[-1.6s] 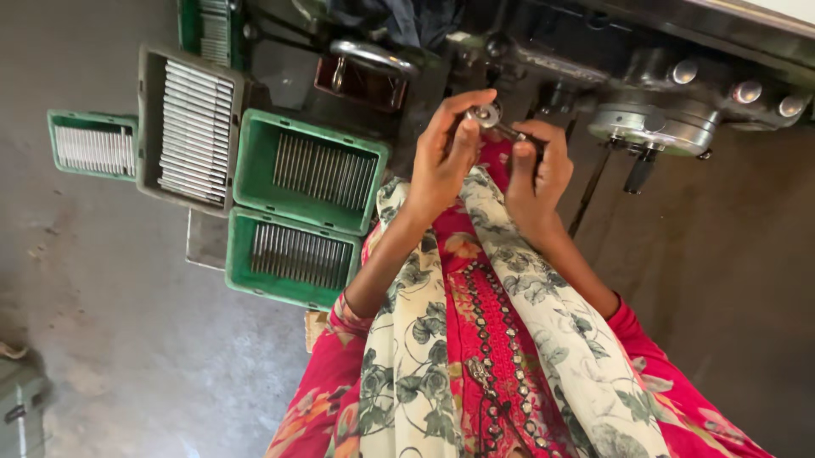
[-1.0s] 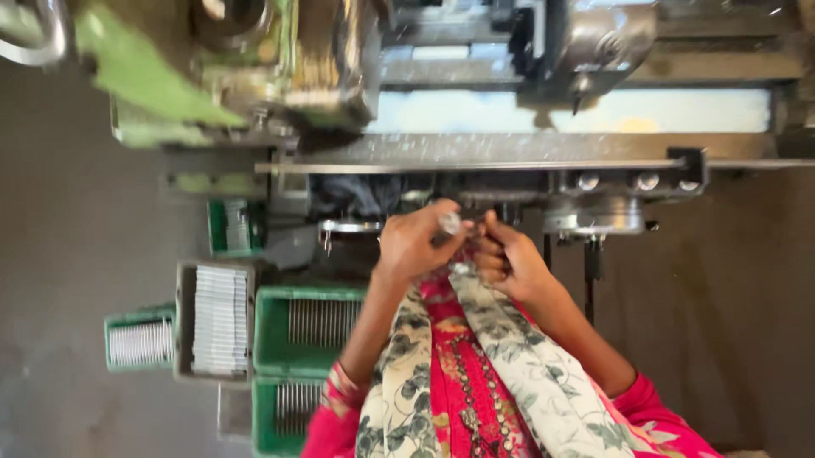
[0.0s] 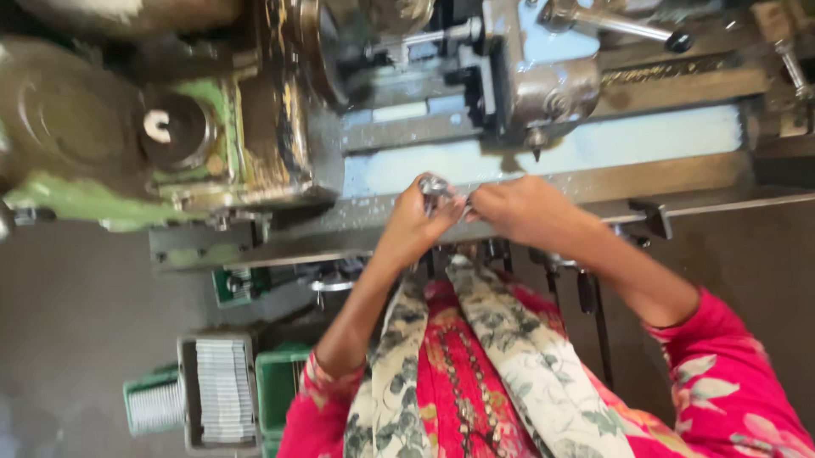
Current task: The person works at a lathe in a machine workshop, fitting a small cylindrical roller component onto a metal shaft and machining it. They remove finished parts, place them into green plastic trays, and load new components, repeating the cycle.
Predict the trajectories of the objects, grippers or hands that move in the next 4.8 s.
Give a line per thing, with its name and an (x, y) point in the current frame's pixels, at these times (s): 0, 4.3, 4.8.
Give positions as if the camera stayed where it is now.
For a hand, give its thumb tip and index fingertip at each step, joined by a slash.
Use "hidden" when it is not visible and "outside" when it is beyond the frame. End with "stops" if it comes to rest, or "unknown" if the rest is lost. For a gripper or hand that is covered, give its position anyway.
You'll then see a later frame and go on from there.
steel shaft: (410, 42) (399, 68) (398, 79)
left hand: (466, 198)/(452, 194) (373, 42)/(378, 42) (373, 50)/(374, 52)

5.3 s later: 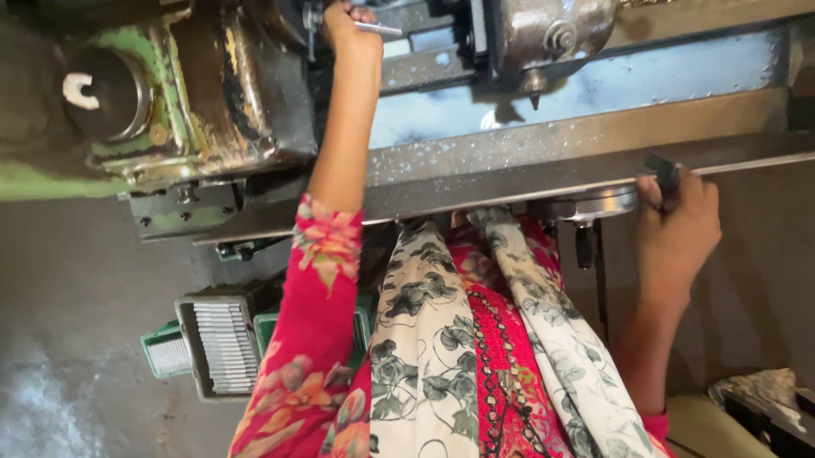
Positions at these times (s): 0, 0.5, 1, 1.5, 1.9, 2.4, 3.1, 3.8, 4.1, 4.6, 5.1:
steel shaft: (365, 27) (402, 182) (384, 256) (407, 296) (380, 314) (326, 363) (401, 345) (318, 343) (367, 354) (382, 354) (385, 360)
metal clamp collar with screw: (313, 18) (382, 120) (370, 201) (362, 244) (365, 278) (305, 324) (407, 316) (286, 305) (362, 325) (383, 335) (383, 341)
flat metal snap gauge: (662, 176) (486, 216) (430, 269) (473, 292) (451, 330) (465, 348) (454, 331) (423, 344) (416, 352) (431, 348) (434, 352)
left hand: outside (366, 136)/(410, 132) (337, 229)/(399, 198) (418, 310)/(404, 268) (362, 295)/(401, 293) (296, 336)/(330, 349) (395, 345)/(423, 317) (269, 330)/(308, 323) (344, 357)/(389, 323) (370, 363)/(405, 338) (367, 372)/(404, 341)
right hand: (657, 197)/(671, 189) (495, 220)/(496, 206) (432, 279)/(421, 270) (440, 304)/(455, 297) (443, 338)/(440, 329) (444, 348)/(460, 357) (436, 321)/(444, 328) (438, 342)/(430, 358) (402, 341)/(402, 355) (421, 331)/(419, 345) (418, 338)/(420, 343)

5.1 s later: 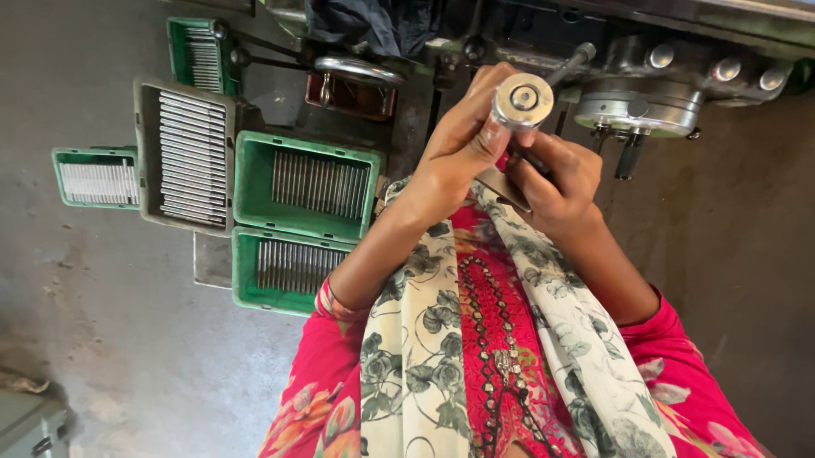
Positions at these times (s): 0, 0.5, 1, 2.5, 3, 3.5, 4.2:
steel shaft: (512, 130) (410, 86) (301, 154) (434, 91) (428, 131) (406, 156) (408, 156)
metal clamp collar with screw: (523, 100) (422, 52) (298, 147) (434, 89) (427, 131) (404, 155) (407, 155)
flat metal snap gauge: (506, 186) (561, 159) hidden (792, 23) stops
left hand: (503, 125)/(529, 124) (354, 55)/(383, 39) (325, 146)/(317, 154) (466, 70)/(449, 99) (452, 109)/(425, 128) (431, 133)/(409, 151) (431, 127)/(409, 149)
right hand: (493, 165)/(512, 157) (541, 171)/(571, 150) outside (513, 73)/(489, 86) (472, 99)/(467, 122) (458, 117)/(461, 147) (462, 113)/(456, 140)

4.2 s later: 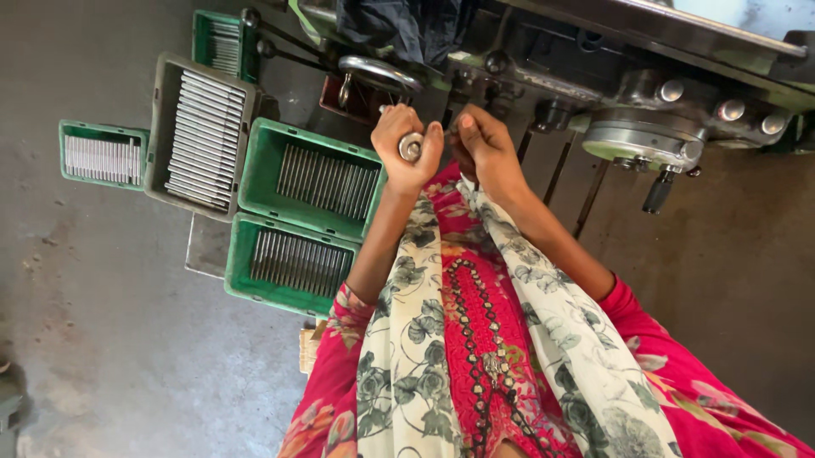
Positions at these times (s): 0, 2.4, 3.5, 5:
metal clamp collar with screw: (411, 146) hidden hidden (418, 126)
silver handwheel with black handle: (643, 140) (607, 116) (630, 132) (630, 132)
right hand: (468, 113)/(460, 140) (541, 142)/(549, 135) (450, 100)/(460, 97) (439, 144)/(443, 138)

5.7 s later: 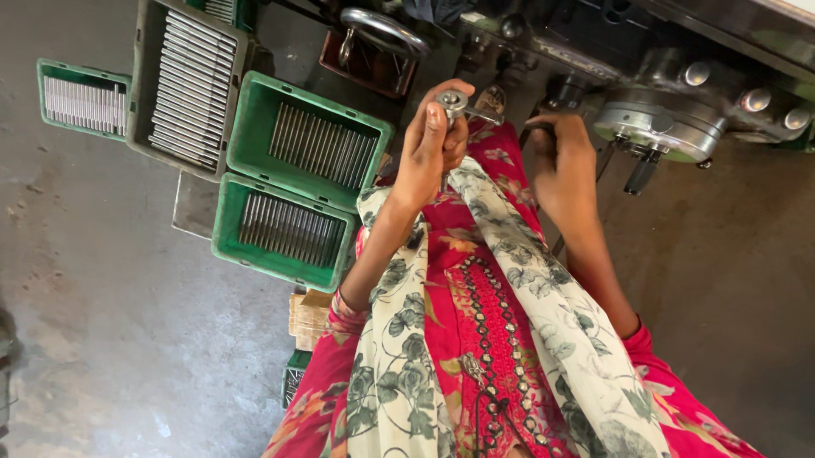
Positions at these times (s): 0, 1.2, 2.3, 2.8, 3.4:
steel shaft: (447, 142) (450, 145) (511, 77) outside outside
metal clamp collar with screw: (451, 100) (464, 97) (539, 3) outside outside
left hand: (433, 106)/(467, 91) (447, 96)/(483, 94) outside/(555, 16) outside outside
right hand: (538, 129)/(536, 122) (521, 111)/(519, 106) (579, 48)/(606, 23) outside outside

